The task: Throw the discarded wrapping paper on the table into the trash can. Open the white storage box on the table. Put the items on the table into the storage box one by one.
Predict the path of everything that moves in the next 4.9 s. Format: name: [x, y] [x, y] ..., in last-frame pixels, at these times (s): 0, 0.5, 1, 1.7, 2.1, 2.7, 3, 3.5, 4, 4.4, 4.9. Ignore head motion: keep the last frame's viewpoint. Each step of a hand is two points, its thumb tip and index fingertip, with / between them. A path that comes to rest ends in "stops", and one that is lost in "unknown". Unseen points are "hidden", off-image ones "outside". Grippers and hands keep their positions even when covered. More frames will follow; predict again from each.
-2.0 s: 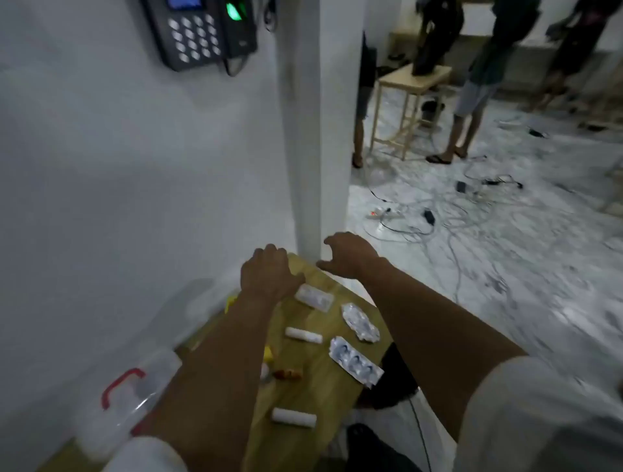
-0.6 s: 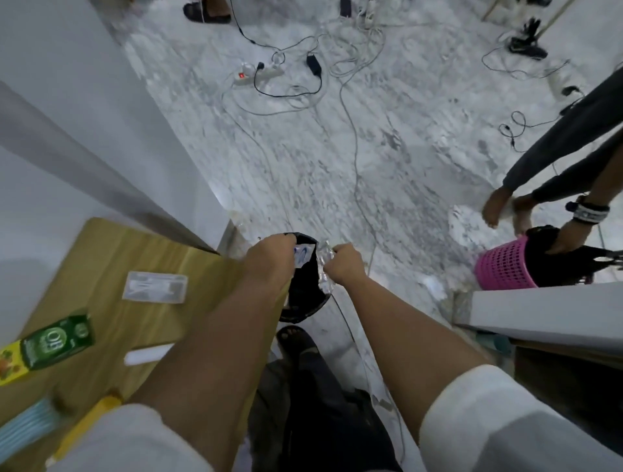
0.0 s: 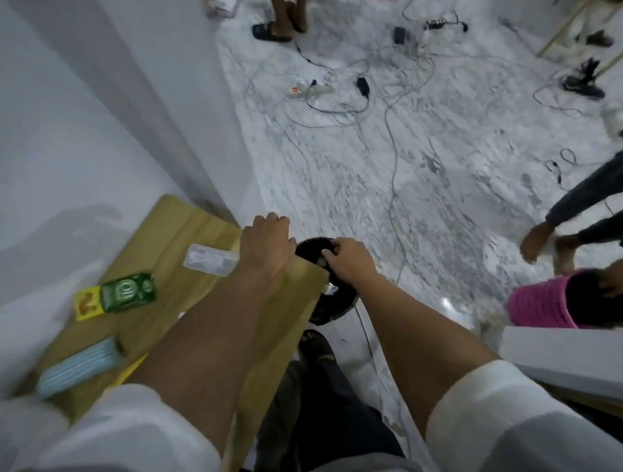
white storage box with clear hinged lid and red latch: [24, 428] [24, 428] [24, 428] [37, 449] [45, 442] [45, 456] [66, 449] [79, 417] [69, 430] [69, 431] [66, 436]
green and yellow carton: [115, 296] [115, 296] [115, 296] [115, 296] [115, 296] [115, 296] [115, 296] [115, 296] [115, 296] [112, 304] [15, 459]
left hand: [290, 235]/[283, 229] outside outside outside outside outside outside outside outside outside outside
right hand: [324, 250]/[332, 246] [5, 339]/[29, 309] outside outside outside outside outside outside [22, 380]/[30, 367] [139, 310]/[132, 293] [62, 428]/[18, 409]

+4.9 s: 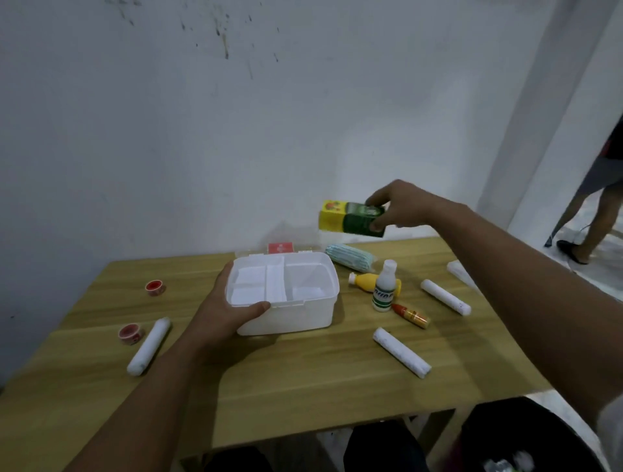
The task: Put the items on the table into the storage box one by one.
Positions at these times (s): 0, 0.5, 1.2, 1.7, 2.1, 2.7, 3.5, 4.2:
green and yellow carton: [351, 218] [300, 285] [297, 297] stops
flat clear plastic case: [461, 272] [461, 272] [461, 272] [465, 272] [432, 232] [303, 283] [295, 290] [295, 290]
right hand: [375, 227]/[369, 207] [312, 287]/[307, 268] [336, 231]/[334, 224] [474, 296]/[463, 274] [436, 250]/[447, 234] [316, 292]/[308, 269] [356, 245]/[355, 234] [359, 256]/[357, 248]

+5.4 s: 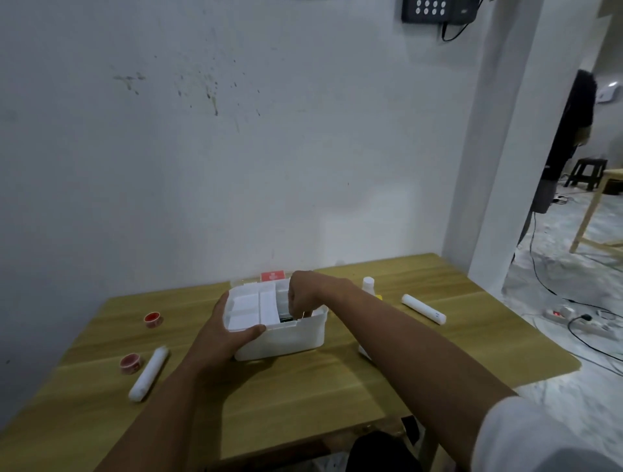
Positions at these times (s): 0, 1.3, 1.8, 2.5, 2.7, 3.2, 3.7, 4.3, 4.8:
white bottle with green label: [368, 286] [301, 296] [306, 290] stops
yellow bottle with white cap: [347, 297] [347, 297] [347, 297] [343, 300] [352, 275] [305, 291] [312, 301] stops
white bandage roll: [423, 308] [423, 308] [423, 308] [423, 308] [423, 308] [423, 308] [423, 308] [407, 316] [394, 322]
left hand: [267, 328]/[236, 288] [265, 328]/[234, 288] [264, 328]/[234, 289] [264, 329]/[234, 289] [265, 328]/[238, 289] [263, 325]/[236, 284] [265, 324]/[249, 284] [264, 325]/[241, 285] [263, 325]/[239, 286]
right hand: [298, 316]/[298, 310] [304, 283]/[299, 273] [314, 270]/[310, 262] [346, 298]/[345, 294] [339, 263]/[342, 265] [302, 281]/[303, 274] [311, 284]/[311, 274] [428, 307]/[421, 303] [390, 320]/[385, 308]

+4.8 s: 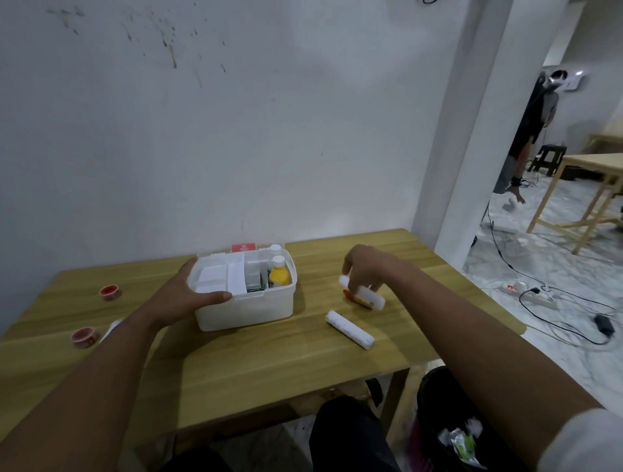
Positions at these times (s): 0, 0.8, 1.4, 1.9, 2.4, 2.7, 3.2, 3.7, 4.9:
small orange bottle with red cap: [357, 300] [357, 300] [357, 300] [357, 300] [346, 293] [286, 233] [257, 275] [263, 273] [266, 281]
white bandage roll: [361, 292] [337, 296] [283, 267] [285, 270] stops
white bandage roll: [349, 330] [331, 300] [280, 274] [280, 277] stops
right hand: [357, 291]/[353, 280] [318, 292]/[312, 273] [274, 265]/[277, 244] [276, 273]/[276, 278] [348, 292]/[354, 291] [285, 236]/[290, 228] [257, 277]/[257, 272] [264, 272]/[258, 266] [272, 248]/[279, 237]

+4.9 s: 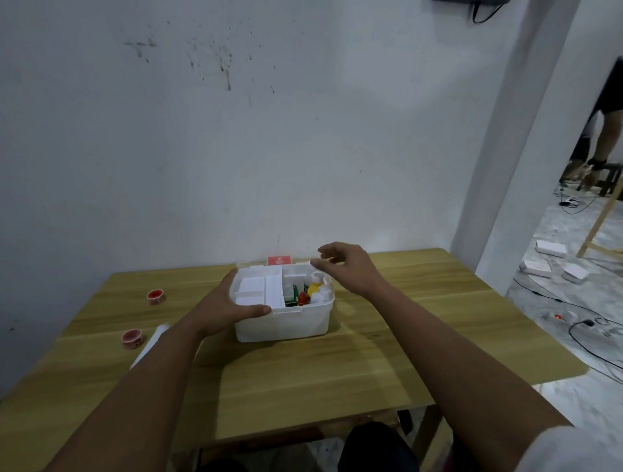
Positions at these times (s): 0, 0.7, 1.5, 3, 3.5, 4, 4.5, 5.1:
white bandage roll: [149, 346] [216, 310] [275, 279] [273, 291] stops
small red tape roll: [156, 296] [156, 296] [156, 296] [156, 296] [168, 293] [183, 289] [262, 290] [259, 292]
left hand: [268, 310]/[241, 270] [172, 328]/[159, 317] [278, 275]/[264, 271] [175, 302]/[154, 287] [171, 289]/[164, 280] [185, 286]/[185, 289] [265, 289]/[260, 293] [264, 289]/[252, 305]
right hand: [312, 264]/[318, 253] [302, 307]/[316, 264] [301, 307]/[316, 263] [301, 301]/[308, 261] [301, 301]/[306, 261] [300, 301]/[309, 261] [300, 302]/[311, 265] [299, 301]/[306, 266]

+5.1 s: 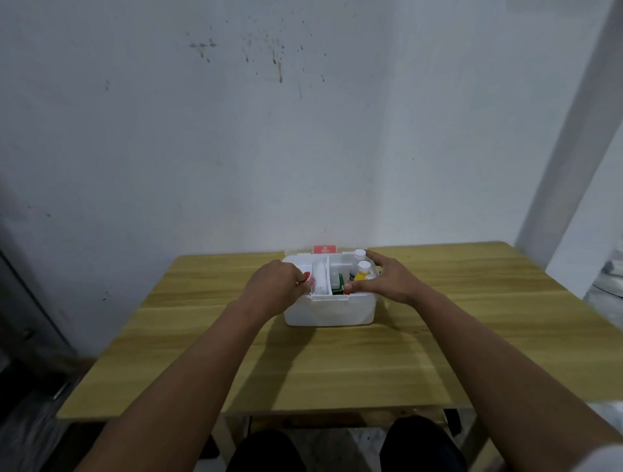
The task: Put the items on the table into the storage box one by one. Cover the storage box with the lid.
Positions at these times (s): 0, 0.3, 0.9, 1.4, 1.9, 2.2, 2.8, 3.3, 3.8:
white storage box with clear hinged lid and red latch: [330, 291] [329, 291] [329, 291] [329, 290] [328, 290] [327, 290] [332, 287] [333, 248] [333, 241]
left hand: [312, 276]/[299, 291] [311, 277]/[306, 274] [305, 283]/[304, 280] [288, 242]/[285, 260] [274, 203]/[283, 220] [284, 228]/[289, 245] [324, 309]/[297, 252] [324, 261]/[304, 221] [328, 254]/[308, 209]
right hand: [345, 289]/[353, 256] [345, 288]/[355, 254] [347, 286]/[356, 254] [369, 229]/[369, 249] [371, 194]/[364, 211] [357, 232]/[356, 248] [342, 307]/[358, 258] [338, 258]/[353, 221] [332, 241]/[358, 195]

